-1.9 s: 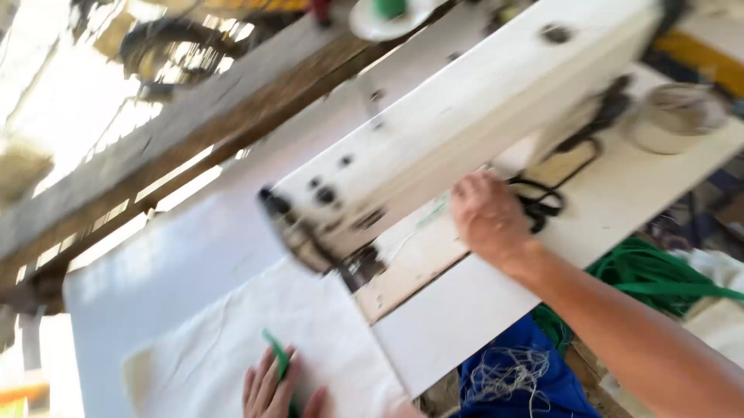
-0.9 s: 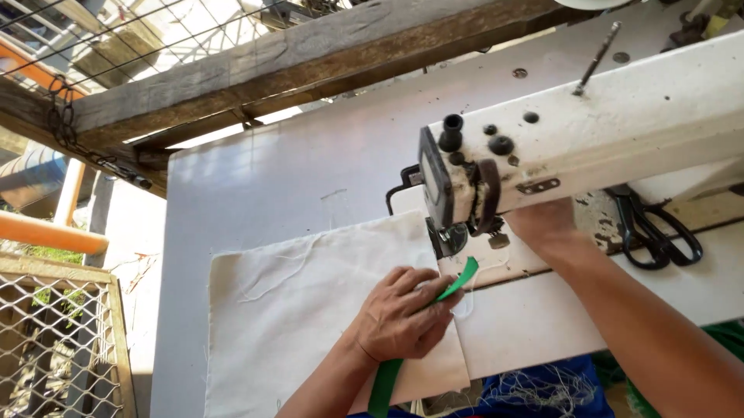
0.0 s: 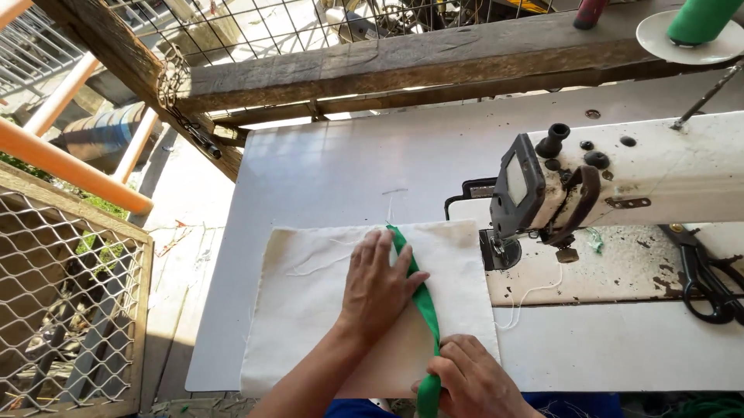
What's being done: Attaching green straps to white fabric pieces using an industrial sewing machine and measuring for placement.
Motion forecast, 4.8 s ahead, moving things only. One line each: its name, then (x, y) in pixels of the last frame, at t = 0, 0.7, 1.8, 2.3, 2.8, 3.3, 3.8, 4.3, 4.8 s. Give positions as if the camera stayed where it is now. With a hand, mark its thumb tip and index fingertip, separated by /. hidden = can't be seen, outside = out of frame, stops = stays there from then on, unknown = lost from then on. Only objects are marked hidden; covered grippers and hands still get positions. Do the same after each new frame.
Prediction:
white fabric piece: (349, 313) (458, 343) (480, 327) stops
green strap: (427, 311) (523, 358) (516, 338) stops
left hand: (426, 272)/(405, 244) (529, 351)/(508, 303) (516, 310)/(501, 269) stops

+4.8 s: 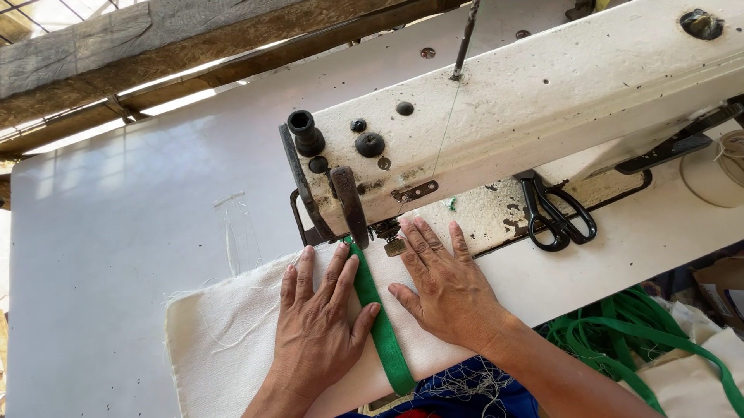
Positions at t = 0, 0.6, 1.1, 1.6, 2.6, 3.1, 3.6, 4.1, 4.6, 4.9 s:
white fabric piece: (342, 331) (341, 332) (341, 332) (342, 333) (341, 334) (342, 333) (331, 341) (269, 369) (255, 373) (276, 367)
green strap: (382, 331) (382, 332) (383, 333) (384, 334) (383, 332) (383, 332) (380, 337) (313, 367) (298, 375) (318, 367)
left hand: (377, 307)/(354, 258) (378, 307)/(353, 259) (378, 307)/(353, 258) (378, 307)/(353, 259) (378, 308)/(354, 258) (378, 308)/(354, 258) (373, 310)/(350, 259) (310, 348)/(288, 294) (295, 355)/(273, 300) (316, 344)/(293, 289)
right hand: (390, 288)/(396, 235) (390, 289)/(397, 235) (390, 290)/(397, 245) (391, 289)/(395, 245) (391, 289)/(396, 238) (391, 289)/(396, 238) (390, 292)/(393, 242) (332, 326)/(334, 272) (318, 331)/(319, 277) (338, 322)/(338, 266)

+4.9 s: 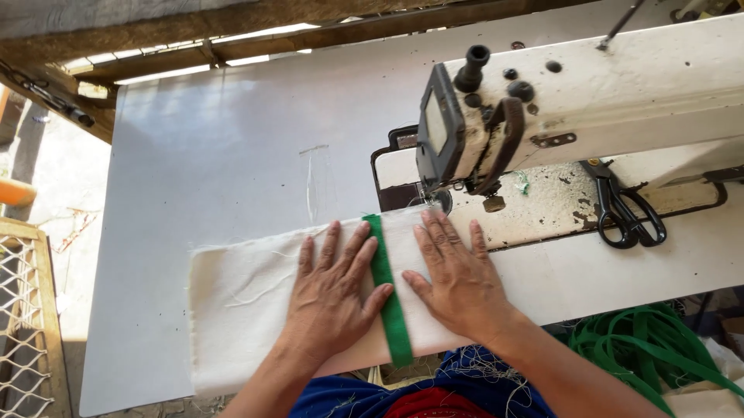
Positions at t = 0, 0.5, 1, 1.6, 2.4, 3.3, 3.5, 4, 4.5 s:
white fabric piece: (349, 302) (400, 287) (402, 287) (400, 283) (395, 289) (399, 292) (401, 290) (399, 279) (395, 277)
green strap: (391, 308) (450, 294) (451, 292) (450, 285) (451, 303) (460, 313) (461, 315) (455, 311) (454, 307)
left hand: (392, 286)/(375, 234) (453, 269)/(429, 225) (452, 269)/(428, 224) (450, 266)/(430, 218) (447, 276)/(429, 230) (451, 308)/(434, 260) (456, 315)/(437, 263) (463, 340)/(448, 291) (458, 333)/(449, 289)
right hand: (406, 275)/(417, 222) (458, 260)/(468, 214) (457, 259)/(469, 213) (462, 258)/(470, 208) (467, 349)/(457, 340) (478, 375)/(470, 362) (475, 376)/(469, 362) (480, 388)/(468, 366) (477, 388)/(463, 358)

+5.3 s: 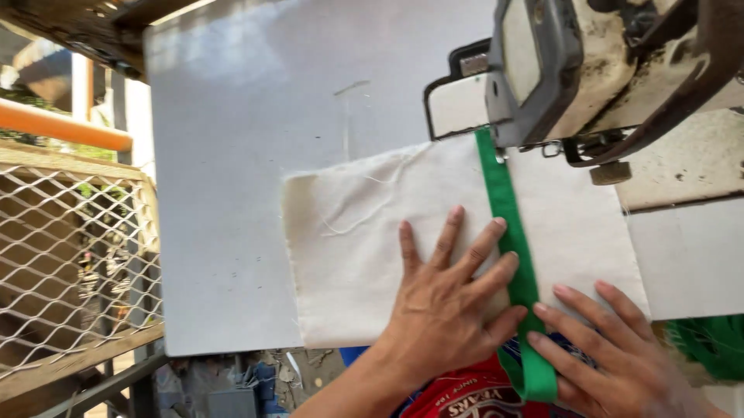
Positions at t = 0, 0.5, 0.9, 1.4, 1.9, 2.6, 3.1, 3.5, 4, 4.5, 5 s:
white fabric piece: (459, 244) (429, 200) (427, 188) (438, 204) (435, 197) (429, 131) (403, 82) (408, 72) (407, 252) (407, 231) (409, 215)
green strap: (522, 279) (506, 199) (506, 200) (518, 247) (513, 228) (507, 194) (500, 168) (503, 163) (462, 166) (479, 163) (463, 146)
left hand: (524, 313)/(514, 264) (507, 211)/(501, 157) (502, 174)/(501, 117) (506, 265)/(499, 210) (521, 287)/(504, 219) (512, 244)/(496, 184) (501, 174)/(482, 120) (472, 79)/(481, 33) (459, 218)/(416, 164) (479, 210)/(490, 171) (471, 185)/(487, 142)
right hand: (554, 380)/(531, 339) (521, 269)/(511, 236) (513, 256)/(504, 199) (536, 348)/(522, 324) (541, 356)/(527, 332) (532, 303)/(518, 279) (526, 229)/(507, 203) (506, 267)/(518, 214) (659, 152)/(616, 148) (539, 195)/(522, 156) (553, 170)/(549, 151)

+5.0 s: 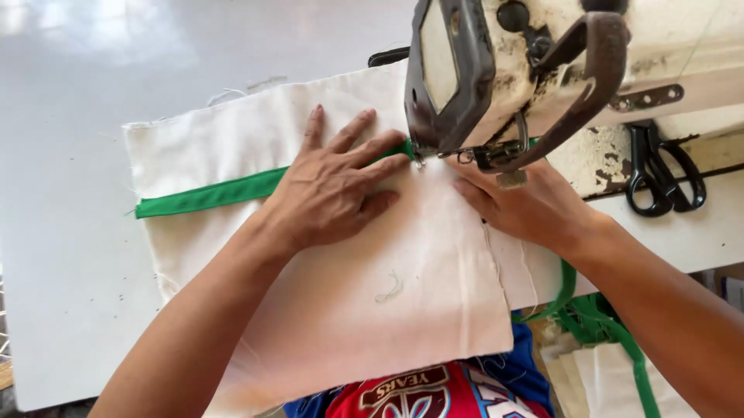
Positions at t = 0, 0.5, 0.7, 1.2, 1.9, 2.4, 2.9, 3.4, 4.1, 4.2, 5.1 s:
white fabric piece: (331, 226) (405, 249) (506, 252) (494, 252) (493, 250) (488, 214) (486, 179) (469, 142) (358, 68) (350, 64) outside
green strap: (384, 157) (380, 187) (433, 204) (422, 225) (428, 231) (418, 213) (411, 169) (398, 120) (390, 61) (392, 57) (388, 19)
left hand: (392, 196)/(405, 155) (375, 283)/(341, 222) (429, 274)/(411, 254) (412, 233)/(412, 179) (423, 233)/(411, 171) (440, 273)/(424, 218) (441, 256)/(422, 210) (430, 218)/(415, 180) (410, 187)/(423, 160) (409, 180)/(418, 155) (410, 74)/(422, 30)
right hand: (463, 182)/(459, 165) (571, 140)/(558, 124) (468, 58)/outside (445, 242)/(426, 210) (448, 235)/(426, 215) (455, 271)/(432, 246) (453, 261)/(433, 236) (442, 227)/(425, 195) (444, 225)/(430, 173) (454, 217)/(459, 170) (464, 208)/(471, 163)

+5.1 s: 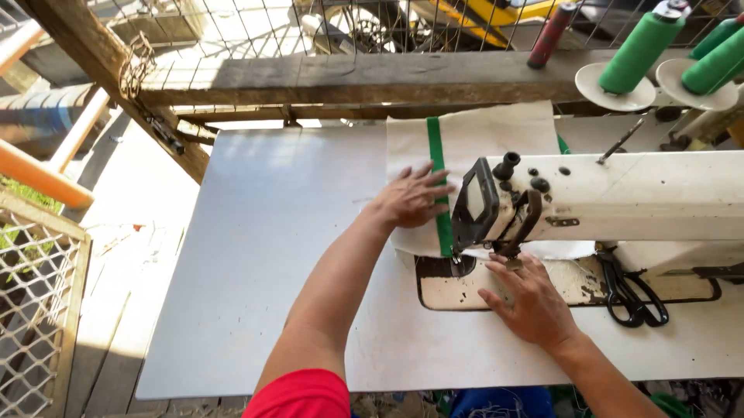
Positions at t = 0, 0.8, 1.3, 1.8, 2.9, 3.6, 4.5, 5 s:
white fabric piece: (471, 163) (280, 321) (279, 325) (284, 339) (492, 334) (485, 331) (497, 325) (497, 325)
green strap: (439, 180) (261, 375) (255, 380) (364, 358) (557, 372) (556, 367) (559, 376) (555, 417)
black scissors: (625, 290) (632, 326) (594, 336) (536, 350) (615, 284) stops
left hand: (450, 208)/(458, 187) (344, 346)/(344, 306) (348, 348)/(335, 307) (362, 384)/(372, 337) (461, 320)/(419, 261) (463, 318)/(423, 259) unknown
right hand: (481, 293)/(485, 264) (641, 324)/(635, 364) unknown

